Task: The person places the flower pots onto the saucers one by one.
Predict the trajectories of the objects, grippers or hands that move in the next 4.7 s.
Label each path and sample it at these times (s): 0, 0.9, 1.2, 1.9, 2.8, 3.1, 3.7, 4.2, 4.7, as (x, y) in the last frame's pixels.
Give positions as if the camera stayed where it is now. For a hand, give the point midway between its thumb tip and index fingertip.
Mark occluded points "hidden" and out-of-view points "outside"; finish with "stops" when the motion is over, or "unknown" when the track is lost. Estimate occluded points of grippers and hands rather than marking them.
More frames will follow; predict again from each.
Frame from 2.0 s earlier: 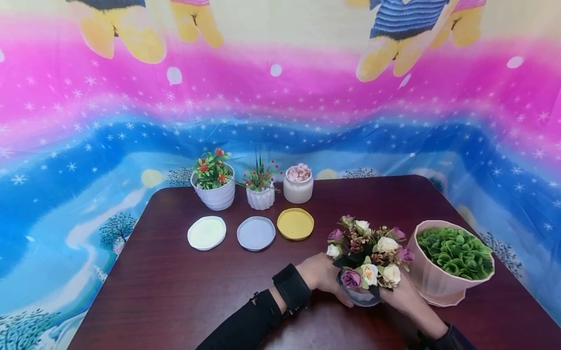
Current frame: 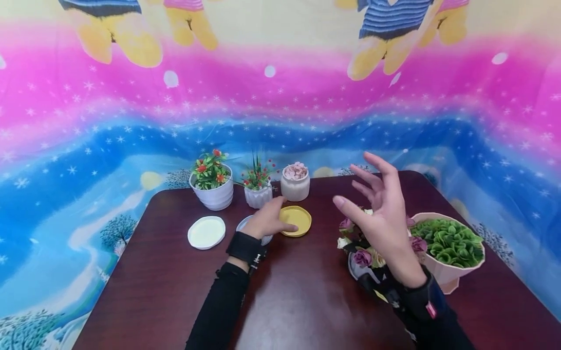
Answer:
yellow saucer: (294, 221) (296, 221) (296, 221) (306, 229) (314, 270) (313, 272) stops
left hand: (298, 214) (302, 220) (301, 221) (311, 230) (320, 272) (319, 273) (307, 271) stops
right hand: (357, 178) (353, 164) (353, 165) (352, 165) (351, 165) (348, 165) (342, 165) (373, 95) (315, 112)

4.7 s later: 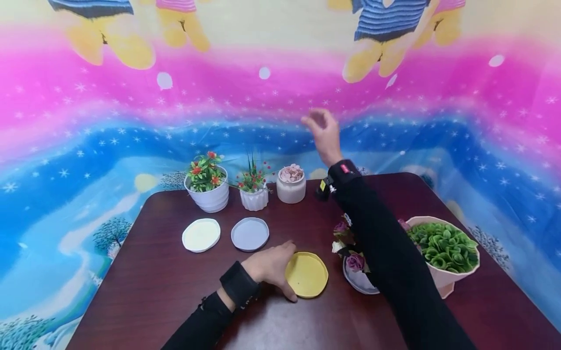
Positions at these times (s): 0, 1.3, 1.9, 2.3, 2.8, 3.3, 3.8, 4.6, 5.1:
cream pot with pink flowers: (291, 185) (289, 184) (289, 179) (292, 170) (291, 161) (290, 161) (292, 168) (291, 183) (293, 192)
right hand: (310, 114) (292, 175) (293, 168) (294, 157) (293, 148) (293, 147) (295, 154) (294, 169) (296, 178)

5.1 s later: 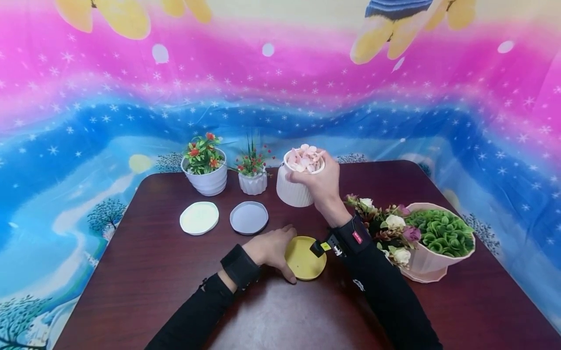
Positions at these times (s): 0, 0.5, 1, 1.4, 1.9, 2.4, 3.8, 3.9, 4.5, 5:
cream pot with pink flowers: (301, 177) (304, 186) (308, 197) (314, 204) (315, 216) (316, 222) (308, 243) (308, 245) stops
right hand: (300, 163) (303, 172) (308, 185) (315, 192) (314, 205) (315, 211) (309, 234) (308, 235) stops

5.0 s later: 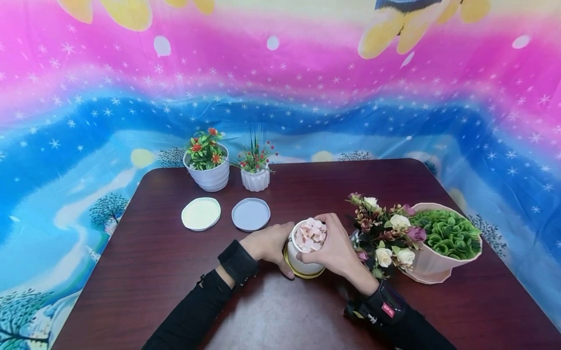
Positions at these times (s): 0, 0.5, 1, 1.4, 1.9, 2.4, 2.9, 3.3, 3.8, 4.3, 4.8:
yellow saucer: (305, 262) (305, 262) (305, 262) (307, 261) (317, 264) (323, 265) stops
cream pot with pink flowers: (308, 247) (306, 248) (306, 248) (311, 250) (322, 253) (330, 255) (327, 259) stops
blue-gray saucer: (251, 215) (251, 215) (251, 215) (251, 215) (251, 215) (251, 215) (251, 215) (253, 215) (255, 217) (260, 233) (261, 249)
left hand: (301, 256) (299, 256) (299, 257) (301, 257) (310, 255) (314, 257) (272, 212) (258, 214) (261, 217) (266, 232) (266, 250)
right hand: (309, 238) (308, 240) (308, 241) (309, 224) (330, 198) (329, 193) (332, 186) (335, 184) stops

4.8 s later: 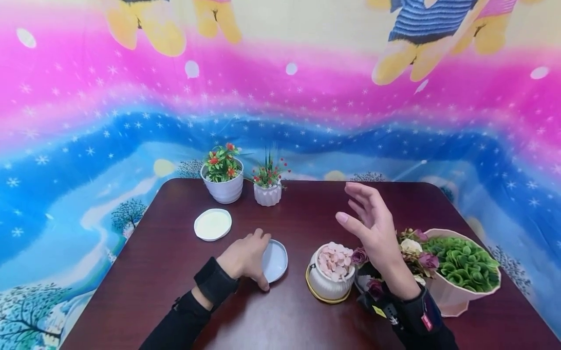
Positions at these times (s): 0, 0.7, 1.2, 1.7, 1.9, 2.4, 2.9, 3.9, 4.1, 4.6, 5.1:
blue-gray saucer: (268, 262) (274, 272) stops
small ribbed white pot with grass and red flowers: (267, 189) (267, 189) (267, 189) (267, 189) (267, 189) (267, 189) (267, 189) (266, 188) (267, 188) (273, 182) (276, 172)
left hand: (273, 263) (278, 277) (277, 279) (271, 276) stops
right hand: (348, 200) (347, 200) (345, 200) (353, 134) (336, 99) (311, 172) (278, 186) (268, 181) (271, 180) (280, 172) (283, 162)

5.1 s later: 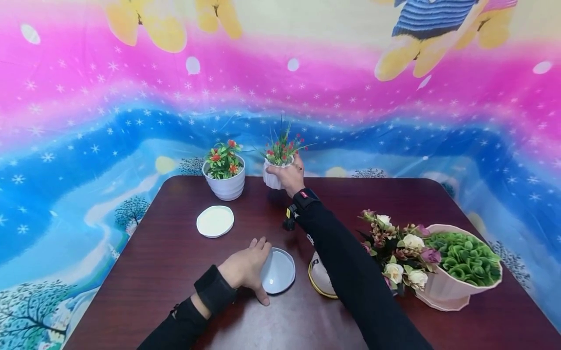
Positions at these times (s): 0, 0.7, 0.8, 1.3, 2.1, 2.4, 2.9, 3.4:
small ribbed white pot with grass and red flowers: (279, 170) (280, 161) (280, 162) (279, 172) (279, 189) (279, 196) (280, 208) (281, 219)
right hand: (285, 159) (278, 149) (278, 149) (275, 156) (273, 174) (275, 177) (275, 195) (274, 209)

